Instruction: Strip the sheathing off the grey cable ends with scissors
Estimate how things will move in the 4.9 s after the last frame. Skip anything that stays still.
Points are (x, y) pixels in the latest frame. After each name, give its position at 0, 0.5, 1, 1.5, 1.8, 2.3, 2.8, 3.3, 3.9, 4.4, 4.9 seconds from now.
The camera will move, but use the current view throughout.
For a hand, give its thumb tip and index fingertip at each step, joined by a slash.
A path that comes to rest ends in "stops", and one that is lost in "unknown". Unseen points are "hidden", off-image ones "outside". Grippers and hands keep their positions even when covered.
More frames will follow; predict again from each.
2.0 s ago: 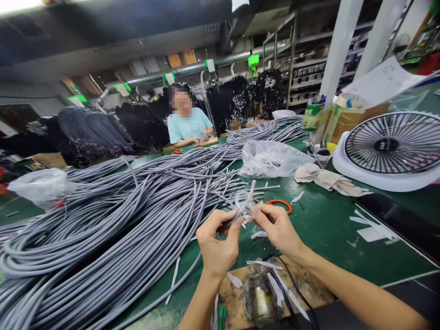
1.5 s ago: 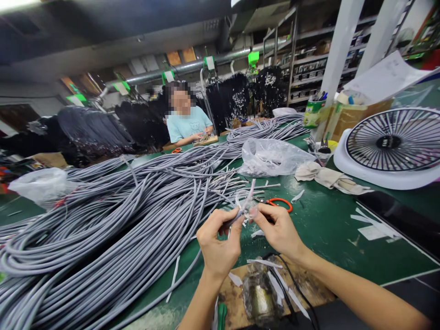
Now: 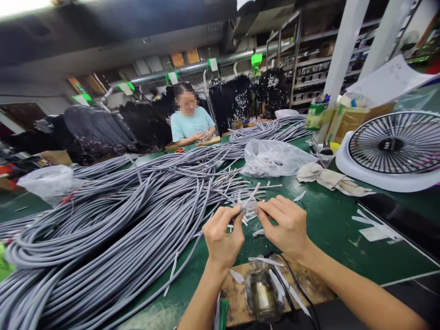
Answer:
grey cable with stripped end: (240, 213) (246, 214) (247, 215) (246, 215) (248, 215) (252, 216) (251, 213) (248, 213) (242, 209) (250, 210) (241, 210)
left hand: (240, 213)/(244, 209) (246, 216)/(251, 213) (249, 217)/(256, 211) (249, 218)/(251, 208) (250, 217)/(257, 210) (254, 218)/(249, 230) (253, 214)/(242, 205) (249, 211)/(250, 225) (245, 212)/(247, 226) (245, 208)/(248, 223) (245, 213)/(246, 209)
right hand: (258, 208)/(255, 210) (256, 209)/(257, 220) (259, 204)/(257, 213) (259, 206)/(258, 215) (265, 207)/(263, 216) (324, 160)/(321, 175) (253, 211)/(253, 198) (253, 209)/(253, 195) (280, 179)/(282, 180) (251, 212)/(259, 199) (256, 207)/(257, 203)

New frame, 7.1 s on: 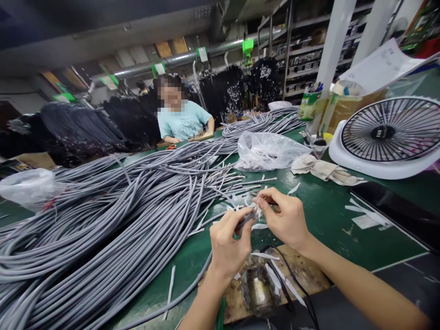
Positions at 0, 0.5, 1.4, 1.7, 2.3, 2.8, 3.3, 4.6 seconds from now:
grey cable with stripped end: (247, 217) (254, 217) (247, 216) (246, 212) (218, 204) (236, 213) (238, 214) (243, 213)
left hand: (248, 219)/(252, 211) (248, 227)/(254, 241) (250, 215)/(235, 227) (246, 212)/(230, 223) (221, 202)/(214, 191) (237, 214)/(237, 212) (241, 216)/(241, 214) (244, 215)/(247, 207)
right hand: (257, 199)/(256, 202) (288, 166)/(283, 176) (265, 188)/(258, 181) (246, 213)/(250, 201) (253, 199)/(257, 193) (258, 202)/(261, 206) (255, 206)/(257, 210) (257, 206)/(259, 209)

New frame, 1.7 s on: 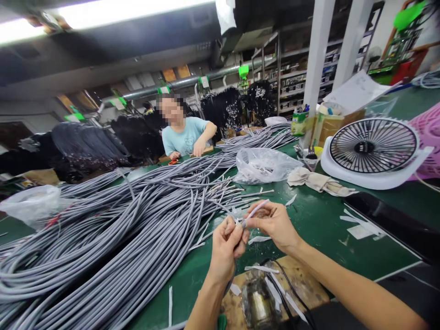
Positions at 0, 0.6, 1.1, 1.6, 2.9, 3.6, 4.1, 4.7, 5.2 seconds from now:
grey cable with stripped end: (243, 224) (218, 217) (234, 224) (237, 226) (241, 225) (241, 226) (238, 222) (242, 225) (241, 228)
left hand: (243, 223)/(229, 235) (221, 214)/(214, 204) (236, 226)/(236, 224) (240, 228)/(239, 226) (242, 227)/(245, 219) (237, 224)/(244, 221) (239, 224)/(243, 219) (240, 227)/(246, 224) (240, 227)/(246, 224)
right hand: (244, 224)/(248, 213) (250, 211)/(254, 205) (254, 214)/(257, 218) (252, 218)/(254, 221) (254, 217)/(255, 220) (247, 219)/(251, 225) (253, 216)/(254, 220) (249, 218)/(254, 225) (245, 223)/(245, 234)

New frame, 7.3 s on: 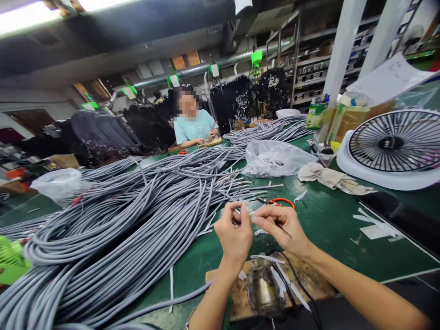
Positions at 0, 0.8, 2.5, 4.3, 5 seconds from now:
grey cable with stripped end: (246, 215) (250, 215) (233, 213) (245, 211) (248, 216)
left hand: (244, 206)/(244, 208) (256, 214)/(258, 214) (227, 198)/(230, 214) (248, 209)/(250, 212) (247, 220)/(253, 215)
right hand: (255, 219)/(253, 223) (259, 209)/(262, 215) (243, 237)/(240, 240) unknown

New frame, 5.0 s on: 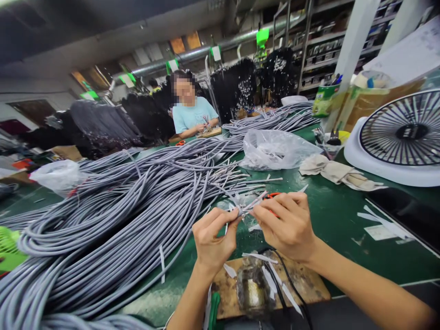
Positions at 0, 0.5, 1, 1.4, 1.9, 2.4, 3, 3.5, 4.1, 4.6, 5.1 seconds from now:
grey cable with stripped end: (238, 215) (237, 218) (236, 210) (237, 210) (233, 208) (239, 211) (241, 212) (238, 220) (229, 206) (234, 217) (221, 215)
left hand: (237, 219)/(243, 213) (241, 219)/(244, 215) (235, 211)/(242, 203) (238, 211)/(240, 199) (234, 209)/(237, 197) (241, 214)/(239, 202) (242, 215)/(233, 222) (250, 219)/(244, 197) (230, 208)/(236, 203) (233, 208)/(241, 214) (222, 200)/(227, 213)
right hand: (261, 210)/(255, 213) (251, 213)/(253, 218) (259, 215)/(261, 213) (252, 217)/(254, 206) (249, 216)/(248, 225) (251, 215)/(250, 225) (263, 195)/(271, 178) (244, 213)/(245, 218) (245, 211)/(247, 219) (241, 221)/(239, 210) (243, 229)/(259, 247)

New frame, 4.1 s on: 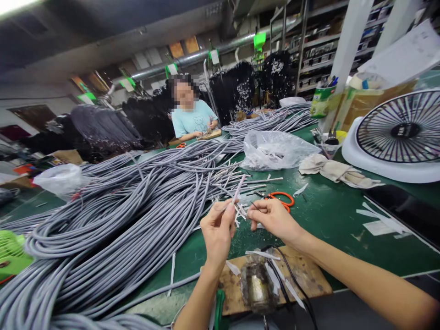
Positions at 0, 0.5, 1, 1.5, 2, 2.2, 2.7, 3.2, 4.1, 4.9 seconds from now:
grey cable with stripped end: (232, 204) (237, 215) (225, 214) (208, 216) (226, 206) (239, 213) (245, 214) (249, 219) (244, 213) (246, 213)
left hand: (233, 206)/(238, 201) (236, 206)/(243, 212) (225, 199)/(230, 211) (192, 192)/(203, 201) (230, 206)/(238, 199) (242, 208)/(250, 208) (253, 219)/(261, 217) (252, 224)/(262, 218) (248, 220)/(255, 213) (244, 218)/(250, 212)
right hand: (248, 209)/(250, 217) (244, 219)/(241, 208) (246, 226)/(262, 242) (243, 231)/(261, 245) (262, 189)/(271, 204) (262, 198)/(261, 208) (258, 216)/(256, 218) (256, 216)/(275, 231) (254, 211)/(252, 211) (252, 212)/(258, 232)

